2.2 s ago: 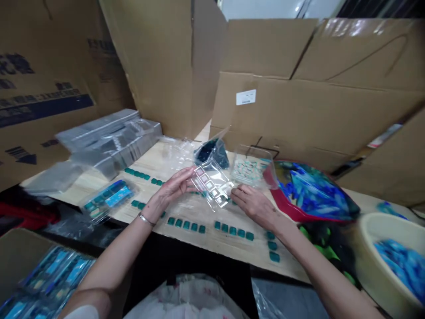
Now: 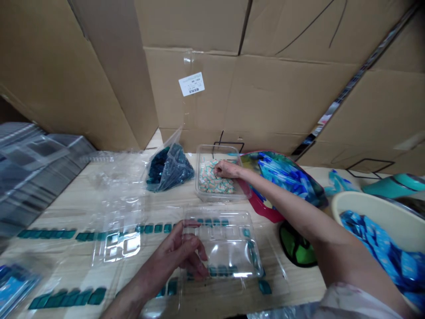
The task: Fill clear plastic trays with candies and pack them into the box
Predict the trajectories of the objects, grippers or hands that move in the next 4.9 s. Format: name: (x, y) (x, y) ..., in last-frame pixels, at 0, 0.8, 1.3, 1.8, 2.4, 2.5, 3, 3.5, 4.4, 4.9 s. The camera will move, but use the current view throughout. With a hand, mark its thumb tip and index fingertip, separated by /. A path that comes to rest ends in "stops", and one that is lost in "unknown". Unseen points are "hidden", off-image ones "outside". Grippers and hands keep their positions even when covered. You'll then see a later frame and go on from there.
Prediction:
clear plastic tray: (220, 248) (217, 251) (215, 251) (211, 250) (208, 248) (209, 248) (209, 249) (206, 249) stops
left hand: (198, 236)/(200, 228) (195, 240)/(196, 231) (192, 241)/(195, 233) (191, 240)/(193, 232) (187, 239)/(190, 232) (187, 239)/(190, 232) (188, 240)/(191, 233) (185, 240)/(188, 233) stops

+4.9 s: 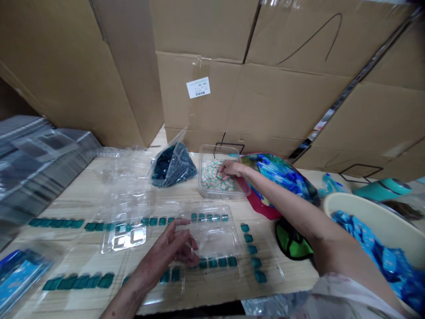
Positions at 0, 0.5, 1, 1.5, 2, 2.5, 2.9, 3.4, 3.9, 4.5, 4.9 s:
left hand: (189, 229)/(190, 224) (188, 230)/(188, 224) (185, 231)/(185, 225) (188, 230)/(188, 225) (186, 229)/(187, 225) (185, 229)/(186, 225) (184, 230)/(186, 225) (184, 230)/(187, 225) (185, 230)/(186, 226) (188, 234)/(189, 227) (182, 224)/(184, 220)

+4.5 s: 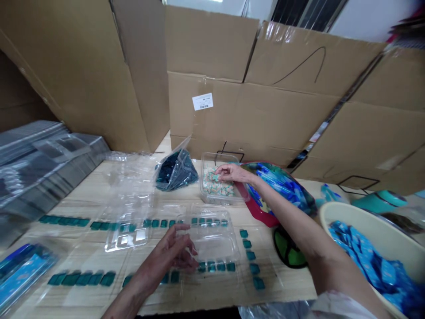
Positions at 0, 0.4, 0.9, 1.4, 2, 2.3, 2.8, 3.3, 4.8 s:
clear plastic tray: (207, 242) (200, 241) (214, 244) (209, 256) (203, 254) (210, 261) (205, 259) (206, 259) (220, 263)
small stack of pastel candies: (216, 175) (213, 179) (198, 238) (194, 255) (190, 257) (191, 261) (179, 261) (183, 262) (197, 263)
left hand: (190, 233)/(190, 228) (184, 223)/(186, 221) (194, 223)/(204, 225) (187, 234)/(201, 233) (183, 234)/(197, 232) (187, 234)/(197, 232) (182, 240)/(187, 236) (184, 239)/(190, 235) (203, 242)/(205, 238)
right hand: (219, 181)/(216, 177) (216, 182)/(213, 177) (200, 243)/(197, 239) (198, 253)/(193, 257) (192, 262)/(192, 257) (207, 199)/(205, 197) (259, 182)/(258, 181) (265, 191)/(266, 188) unknown

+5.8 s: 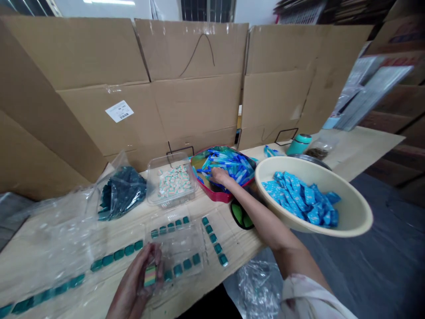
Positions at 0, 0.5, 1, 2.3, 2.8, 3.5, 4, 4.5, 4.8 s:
clear plastic tray: (173, 260) (169, 256) (173, 252) (166, 259) (167, 257) (168, 255) (178, 238) (181, 248) (187, 255)
small stack of pastel candies: (150, 275) (144, 274) (150, 268) (142, 275) (142, 275) (141, 273) (164, 253) (159, 261) (164, 267)
blue-green stick packet: hidden hidden hidden hidden hidden (208, 153) (196, 197) (179, 223) (184, 228)
left hand: (151, 246)/(159, 251) (144, 244)/(152, 244) (149, 237)/(157, 239) (141, 245)/(146, 242) (139, 246)/(145, 242) (140, 243)/(148, 242) (157, 225)/(170, 225) (161, 232)/(168, 226) (168, 236)/(174, 231)
right hand: (210, 179)/(211, 177) (215, 165)/(215, 166) (223, 173)/(222, 175) (221, 179)/(223, 177) (218, 173)/(218, 172) (209, 156)/(205, 153) (206, 194)/(206, 187) (254, 185)/(248, 183) (296, 201)/(297, 200)

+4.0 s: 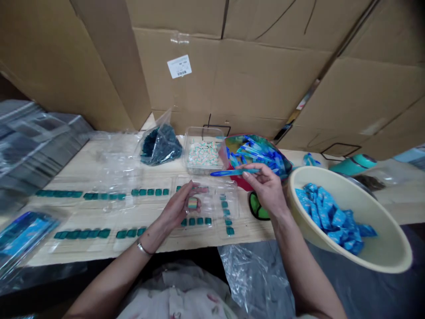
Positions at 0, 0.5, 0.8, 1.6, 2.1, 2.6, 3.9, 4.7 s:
clear plastic tray: (206, 198) (205, 207) (210, 213) (178, 227) (127, 243) (58, 287) (37, 275) (89, 236)
small stack of pastel candies: (193, 204) (189, 208) (193, 215) (156, 243) (95, 270) outside outside (59, 267)
blue-green stick packet: (234, 173) (210, 188) (215, 194) (172, 213) (109, 232) (25, 281) outside (63, 230)
light blue patterned sachet: hidden hidden (330, 215) (182, 234) (131, 248) (77, 277) (61, 260) (107, 228)
clear tray with a row of teal candies: (59, 193) (59, 193) (59, 193) (59, 193) (59, 193) (67, 193) (34, 166) (99, 205)
left hand: (193, 182)/(200, 186) (195, 188)/(198, 187) (201, 193)/(202, 192) (156, 214)/(169, 211) (90, 243)/(107, 233) outside/(33, 288) outside/(9, 279) (44, 250)/(65, 233)
right hand: (246, 173)/(246, 168) (295, 184)/(287, 180) (323, 216)/(325, 216) (186, 228)/(178, 222) (131, 242)/(128, 242) (75, 204)/(62, 200) (12, 169)/(19, 171) (96, 215)/(97, 196)

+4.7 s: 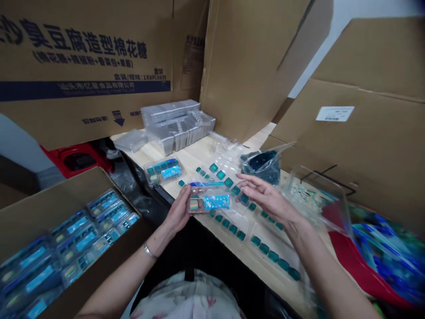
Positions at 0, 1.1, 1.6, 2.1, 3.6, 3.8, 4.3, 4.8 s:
clear plastic tray: (209, 198) (187, 200) (165, 170) stops
small stack of pastel candies: (195, 205) (166, 208) (153, 177) (155, 176) (155, 176) (155, 176) hidden hidden
blue-green stick packet: (207, 184) (183, 184) (161, 162) (161, 160) hidden hidden hidden hidden
light blue patterned sachet: (216, 202) (194, 203) (170, 172) (171, 169) stops
clear tray with a row of teal candies: (229, 183) (185, 192) (162, 166) (163, 164) (163, 164) (163, 164) (163, 164) hidden
clear plastic tray: (226, 163) (226, 163) (226, 163) (223, 166) (250, 173) (262, 176) (301, 251) (322, 264)
left hand: (192, 188)/(196, 185) (165, 191)/(168, 183) (149, 165)/(141, 160) (146, 167)/(135, 158) (238, 167)/(236, 164) (253, 175)/(254, 173) (305, 223)/(300, 224) (317, 229)/(312, 231)
right hand: (243, 191)/(236, 177) (204, 185)/(203, 179) (175, 157)/(176, 159) (203, 175)/(209, 170) (289, 174)/(282, 170) (305, 188)/(299, 188) (330, 203)/(319, 200) (302, 200)/(297, 196)

